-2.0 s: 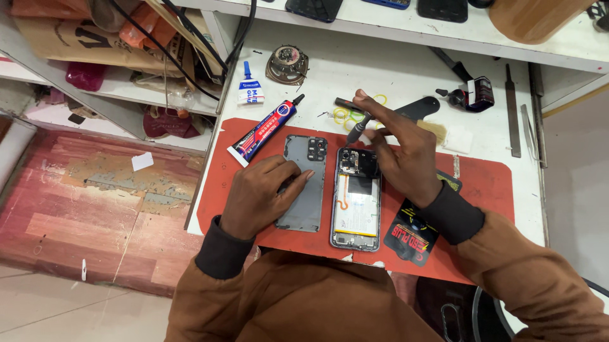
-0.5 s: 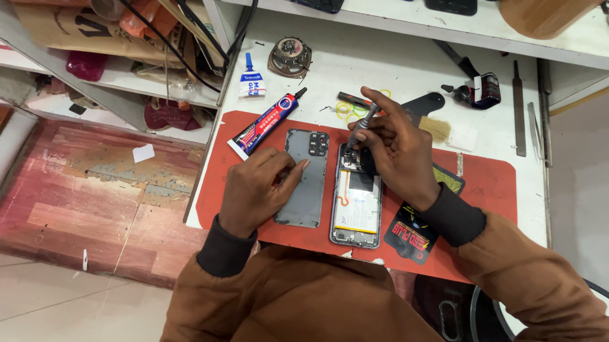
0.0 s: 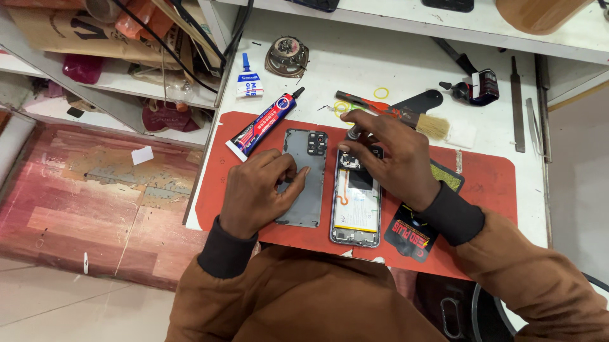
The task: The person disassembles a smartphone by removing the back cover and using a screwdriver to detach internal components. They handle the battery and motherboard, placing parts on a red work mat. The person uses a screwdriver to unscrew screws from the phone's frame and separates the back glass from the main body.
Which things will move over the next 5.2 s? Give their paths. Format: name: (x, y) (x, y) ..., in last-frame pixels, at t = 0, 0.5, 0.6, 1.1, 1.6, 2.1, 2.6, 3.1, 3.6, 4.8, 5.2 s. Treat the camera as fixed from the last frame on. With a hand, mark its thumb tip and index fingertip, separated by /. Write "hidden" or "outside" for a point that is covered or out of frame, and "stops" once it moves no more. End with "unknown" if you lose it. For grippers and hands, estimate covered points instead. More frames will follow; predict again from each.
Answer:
gray precision screwdriver: (354, 133) (353, 134) (351, 134) (355, 133) (353, 136) (356, 134) (360, 130) (362, 132) (368, 125) (363, 128) (355, 133)
left hand: (305, 170)/(288, 178) (304, 164)/(288, 173) (302, 164)/(286, 174) (294, 152)/(287, 157) (289, 155)/(294, 148) (289, 151)/(291, 149) (291, 155)/(294, 151) (295, 156)/(300, 149) (328, 162)/(322, 151) (307, 164)/(295, 164) (307, 168)/(293, 169)
right hand: (341, 147)/(347, 115) (374, 132)/(348, 111) (367, 132)/(346, 112) (363, 135)/(353, 105) (378, 136)/(351, 105) (385, 132)/(358, 99) (366, 133)/(361, 97) (382, 127)/(366, 94) (367, 138)/(371, 93) (364, 137)/(363, 94) (345, 148)/(347, 114)

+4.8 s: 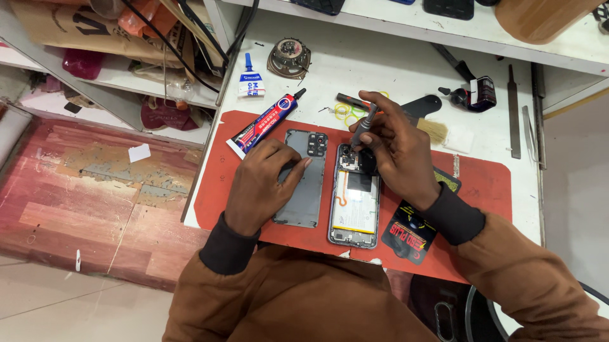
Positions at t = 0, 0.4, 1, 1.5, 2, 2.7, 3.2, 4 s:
gray precision screwdriver: (363, 127) (355, 131) (358, 129) (359, 137) (359, 136) (363, 127) (338, 138) (421, 204)
left hand: (306, 162)/(295, 162) (307, 166)/(293, 166) (305, 168)/(289, 178) (307, 168)/(290, 176) (289, 143)/(283, 149) (295, 151)/(292, 145) (321, 172)/(314, 160) (309, 170)/(297, 167)
right hand: (364, 137)/(364, 93) (345, 147)/(348, 113) (369, 129)/(352, 106) (381, 129)/(356, 110) (372, 134)/(361, 101) (366, 133)/(368, 92) (341, 146)/(348, 101) (390, 213)/(395, 178)

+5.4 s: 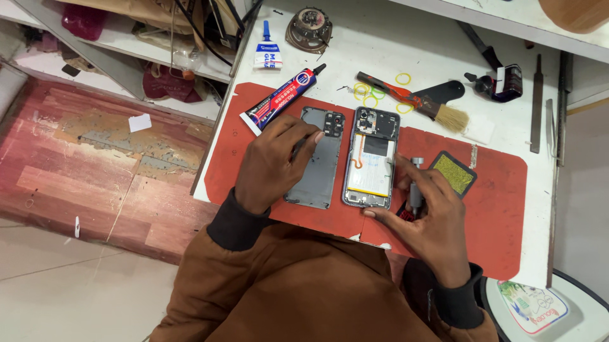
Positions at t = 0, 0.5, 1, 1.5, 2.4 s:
gray precision screwdriver: (416, 188) (444, 171) (428, 178) (425, 178) (418, 181)
left hand: (318, 137)/(314, 132) (323, 139)/(319, 135) (325, 141)/(321, 137) (372, 217)/(372, 195) (349, 207)/(363, 202)
right hand: (366, 213)/(397, 157) (436, 177)/(458, 136) (410, 183)/(455, 147) (410, 182)/(450, 149) (405, 183)/(442, 153)

